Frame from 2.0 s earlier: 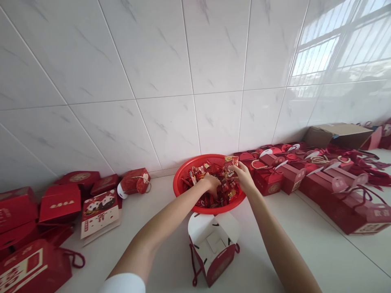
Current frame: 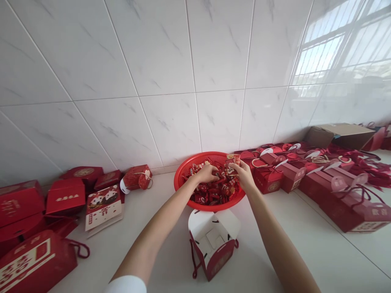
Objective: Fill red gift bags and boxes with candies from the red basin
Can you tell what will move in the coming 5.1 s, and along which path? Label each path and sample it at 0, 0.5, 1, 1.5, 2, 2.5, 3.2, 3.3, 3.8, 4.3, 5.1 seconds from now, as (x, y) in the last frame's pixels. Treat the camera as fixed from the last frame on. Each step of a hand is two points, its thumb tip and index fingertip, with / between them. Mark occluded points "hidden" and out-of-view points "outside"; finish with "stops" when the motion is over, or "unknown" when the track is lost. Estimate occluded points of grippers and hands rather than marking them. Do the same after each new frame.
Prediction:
red gift box with cord handles: (214, 243) (214, 243) (214, 243) (214, 243) (214, 243) (214, 243) (214, 243) (214, 243) (214, 243) (215, 248) (218, 252)
handful of candies with a yellow-red snack packet: (233, 163) (233, 162) (233, 163) (233, 162) (228, 165) (230, 164) (235, 163) (235, 163) (230, 173) (212, 211) (210, 234)
right hand: (229, 163)/(230, 162) (229, 164)/(230, 162) (227, 164)/(228, 162) (227, 163)/(228, 162) (225, 165)/(226, 164) (226, 164)/(228, 163) (229, 161)/(232, 162) (230, 160)/(232, 161) (225, 176)/(223, 173) (210, 220)/(216, 213) (211, 237)/(212, 229)

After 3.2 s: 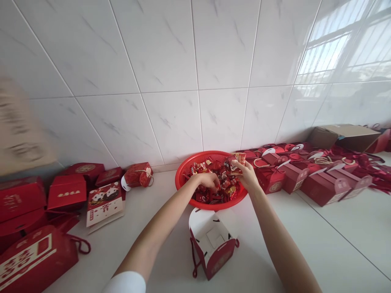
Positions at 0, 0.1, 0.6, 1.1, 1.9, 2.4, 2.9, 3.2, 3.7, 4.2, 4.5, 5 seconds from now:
red gift box with cord handles: (213, 242) (213, 242) (213, 242) (215, 248) (218, 252) (217, 250) (217, 249) (219, 251) (219, 248) (219, 246) (213, 240) (212, 242)
handful of candies with a yellow-red snack packet: (237, 162) (237, 163) (233, 173) (214, 211) (212, 233) (213, 256) (213, 256) (213, 256) hidden hidden hidden hidden
left hand: (216, 193)/(220, 191) (219, 187)/(222, 185) (212, 214)/(217, 208) (200, 230)/(203, 222) (196, 243)/(208, 222) (200, 239)/(207, 220) (207, 237)/(193, 251) (205, 256)/(213, 233) (211, 237)/(214, 213) (217, 258)/(221, 233) (206, 247)/(208, 209) (205, 249)/(205, 211)
right hand: (231, 160)/(234, 161) (232, 160)/(234, 160) (227, 175)/(225, 172) (211, 220)/(217, 213) (212, 237)/(213, 228) (231, 250)/(223, 229) (228, 266)/(221, 245) (233, 254)/(224, 232) (224, 247)/(219, 230) (228, 226)/(221, 224) (229, 241)/(228, 244) (230, 235)/(228, 224)

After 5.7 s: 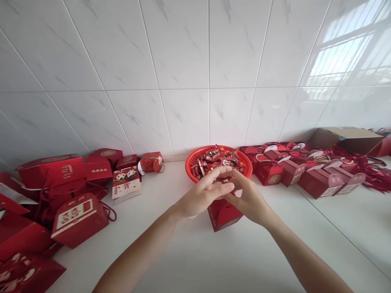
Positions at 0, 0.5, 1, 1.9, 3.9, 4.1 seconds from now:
red gift box with cord handles: (224, 212) (275, 203) (304, 185) (297, 184) (269, 170) (269, 170)
red and cream gift bag with cartoon couple: (126, 183) (126, 183) (126, 183) (126, 183) hidden (167, 196)
left hand: (232, 184)/(236, 168) (210, 184)/(211, 195) (192, 180)/(195, 186) (189, 184)/(192, 189) unknown
right hand: (223, 190)/(219, 179) (289, 178)/(290, 173) (316, 161)/(320, 165) (294, 185)/(300, 176) (264, 184)/(264, 180) (249, 190)/(247, 182)

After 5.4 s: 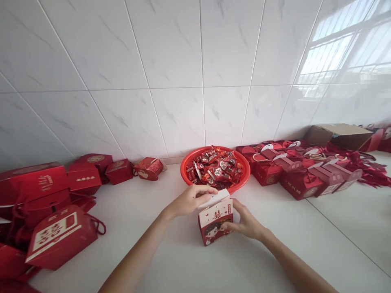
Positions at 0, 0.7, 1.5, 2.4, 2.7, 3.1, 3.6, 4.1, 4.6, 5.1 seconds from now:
red and cream gift bag with cartoon couple: (216, 219) (216, 224) (216, 224) (216, 224) (216, 224) (216, 224) (216, 224) (218, 224) (216, 218) (209, 208)
handful of red wrapped candies: hidden hidden (231, 156) (228, 162) (225, 162) (228, 162) (228, 162) (234, 157) (236, 160) (216, 171)
orange-red wrapped candy: hidden hidden hidden hidden hidden hidden (206, 167) (215, 199) hidden hidden
left hand: (213, 197)/(219, 196) (208, 175)/(210, 172) (213, 165)/(209, 167) (215, 172)/(215, 167) (216, 164)/(217, 157) (205, 183)/(209, 175) (211, 171)/(209, 169) (215, 202)/(219, 197) (206, 197)/(212, 199) (207, 198)/(207, 187)
right hand: (222, 221)/(220, 205) (222, 178)/(222, 170) (230, 155)/(237, 159) (227, 155)/(228, 157) (223, 159)/(224, 156) (227, 157)/(228, 157) (227, 156)/(229, 156) (232, 151)/(231, 149) (231, 157)/(230, 156) (210, 172)/(209, 172)

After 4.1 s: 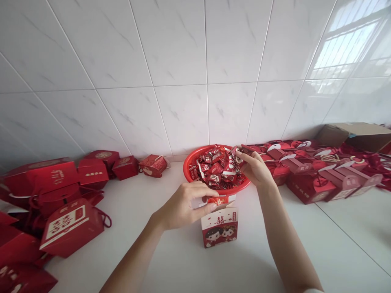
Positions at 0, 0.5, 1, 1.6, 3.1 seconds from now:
red and cream gift bag with cartoon couple: (219, 224) (219, 218) (211, 207) (210, 209) (208, 204)
handful of red wrapped candies: (238, 157) (239, 160) (218, 171) (212, 179) hidden
left hand: (216, 203)/(221, 198) (208, 196)/(214, 199) (209, 198)/(210, 186) (208, 201)/(210, 183) (197, 182)/(194, 183)
right hand: (236, 151)/(235, 149) (235, 157)/(233, 156) (212, 172)/(211, 172) (205, 180)/(209, 185) (218, 177)/(212, 184)

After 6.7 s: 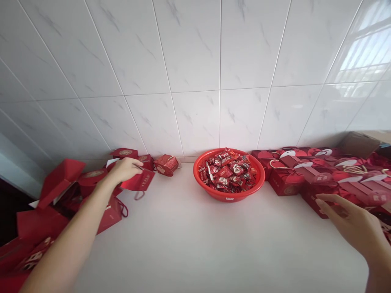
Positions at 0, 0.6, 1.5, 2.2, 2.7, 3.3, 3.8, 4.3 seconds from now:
red gift box with cord handles: (137, 179) (191, 205) (215, 243) (225, 237) (220, 230) stops
left hand: (144, 169)/(143, 166) (188, 182)/(187, 174) (192, 214)/(207, 226) (208, 233)/(225, 218) (209, 227)/(218, 205) (214, 170)/(216, 167) (218, 168)/(220, 162) (215, 161)/(216, 160)
right hand: (317, 204)/(318, 201) (282, 199)/(281, 200) (208, 232)/(207, 230) (248, 234)/(230, 218) (243, 227)/(239, 216) (227, 166)/(226, 168) (227, 164)/(226, 161) (233, 160)/(237, 163)

